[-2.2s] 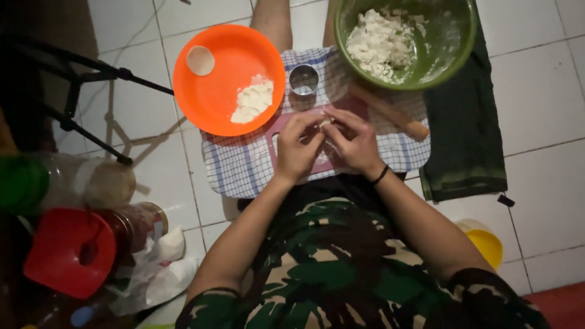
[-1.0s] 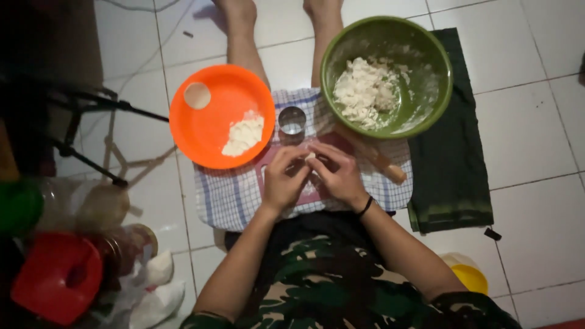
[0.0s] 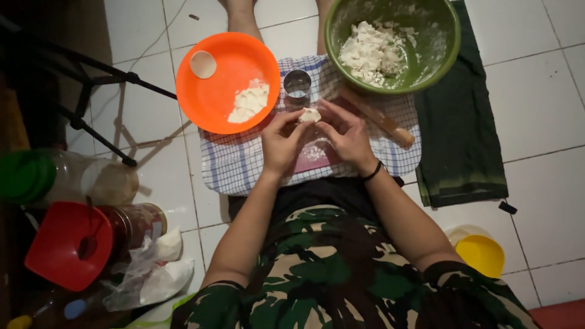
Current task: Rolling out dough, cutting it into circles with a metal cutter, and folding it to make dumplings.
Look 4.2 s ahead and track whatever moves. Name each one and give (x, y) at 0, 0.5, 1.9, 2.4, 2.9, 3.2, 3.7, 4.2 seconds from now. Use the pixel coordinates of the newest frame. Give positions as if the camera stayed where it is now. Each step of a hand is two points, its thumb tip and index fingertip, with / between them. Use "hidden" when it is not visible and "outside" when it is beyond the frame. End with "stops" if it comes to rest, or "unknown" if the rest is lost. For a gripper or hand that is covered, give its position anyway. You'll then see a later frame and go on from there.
right hand: (313, 126)/(316, 101) (313, 123)/(315, 113) (363, 101)/(361, 88) (301, 131)/(305, 108) (302, 133)/(305, 122) (301, 131)/(305, 104) (304, 133)/(308, 125) (309, 124)/(308, 106)

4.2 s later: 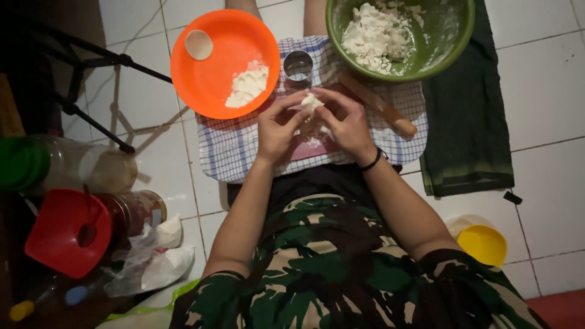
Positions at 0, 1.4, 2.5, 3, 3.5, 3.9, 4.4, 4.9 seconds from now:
left hand: (308, 110)/(301, 96) (303, 102)/(298, 92) (315, 115)/(305, 90) (311, 110)/(302, 95) (316, 105)/(309, 98) (314, 104)/(309, 90) (313, 99)/(309, 92) (304, 100)/(304, 86)
right hand: (313, 109)/(311, 90) (301, 120)/(307, 93) (313, 105)/(313, 96) (307, 115)/(308, 93) (314, 113)/(309, 98) (313, 108)/(314, 93) stops

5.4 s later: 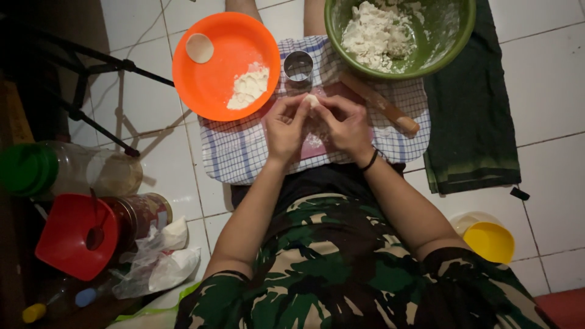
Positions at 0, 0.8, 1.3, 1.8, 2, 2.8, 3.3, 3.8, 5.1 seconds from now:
left hand: (310, 102)/(307, 94) (311, 101)/(309, 98) (308, 98)/(307, 86) (313, 98)/(308, 86) stops
right hand: (311, 108)/(314, 102) (310, 111)/(314, 92) (306, 114)/(313, 87) (308, 104)/(311, 85) (310, 105)/(313, 86) (310, 103)/(310, 86) stops

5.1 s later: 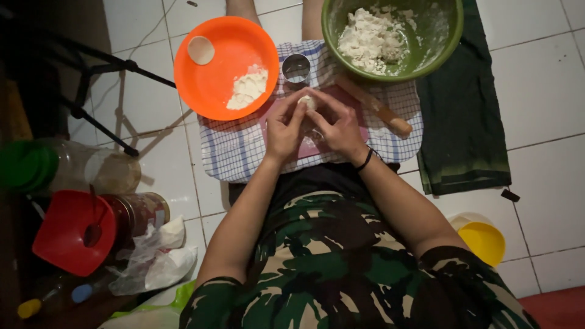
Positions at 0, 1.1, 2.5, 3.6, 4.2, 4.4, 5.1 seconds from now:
left hand: (306, 104)/(308, 89) (311, 109)/(309, 95) (301, 106)/(294, 93) (309, 113)/(300, 85) (311, 110)/(308, 93) stops
right hand: (303, 113)/(304, 91) (309, 114)/(310, 101) (308, 110)/(306, 96) (311, 113)/(309, 96) (307, 118)/(303, 101) (303, 122)/(300, 103) (312, 116)/(309, 100)

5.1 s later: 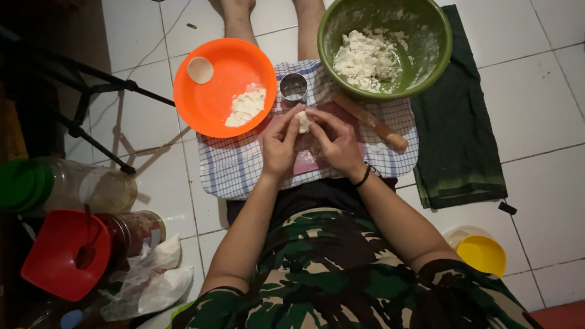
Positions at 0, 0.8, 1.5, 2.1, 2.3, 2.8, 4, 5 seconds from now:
left hand: (299, 120)/(301, 105) (303, 123)/(301, 109) (296, 116)/(295, 105) (301, 118)/(300, 108) (301, 118)/(298, 108) (299, 121)/(298, 108) (286, 115)/(290, 104) (285, 116)/(291, 107)
right hand: (307, 127)/(303, 112) (306, 127)/(309, 112) (300, 128)/(302, 105) (295, 133)/(298, 101) (301, 128)/(299, 104) (300, 131)/(297, 112) (312, 125)/(302, 121) (343, 267)/(260, 315)

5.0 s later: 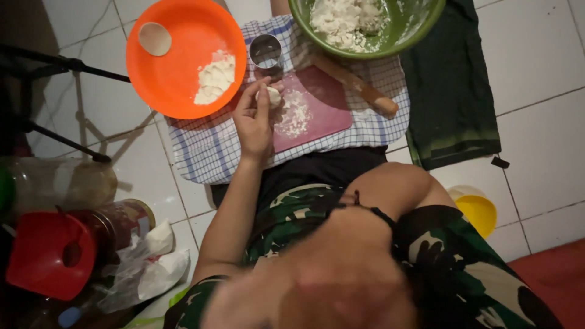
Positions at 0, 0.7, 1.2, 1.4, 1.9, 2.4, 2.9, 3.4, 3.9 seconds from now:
small white dough piece: (271, 96) (271, 95) (278, 90) (278, 91) (280, 95) stops
left hand: (261, 89)/(266, 77) (266, 89)/(271, 78) (276, 93)/(274, 75) (276, 94)/(274, 78) (281, 94)/(280, 81) (284, 94)/(282, 84) (281, 93)/(279, 80) (286, 95)/(279, 80) (283, 96)/(282, 83)
right hand: (320, 271)/(233, 326) (268, 113)/(266, 80) (281, 97)/(276, 77) (276, 101)/(274, 78) (282, 104)/(277, 86) (285, 100)/(283, 88) (281, 101)/(278, 82) (286, 106)/(280, 86) (283, 100)/(281, 88)

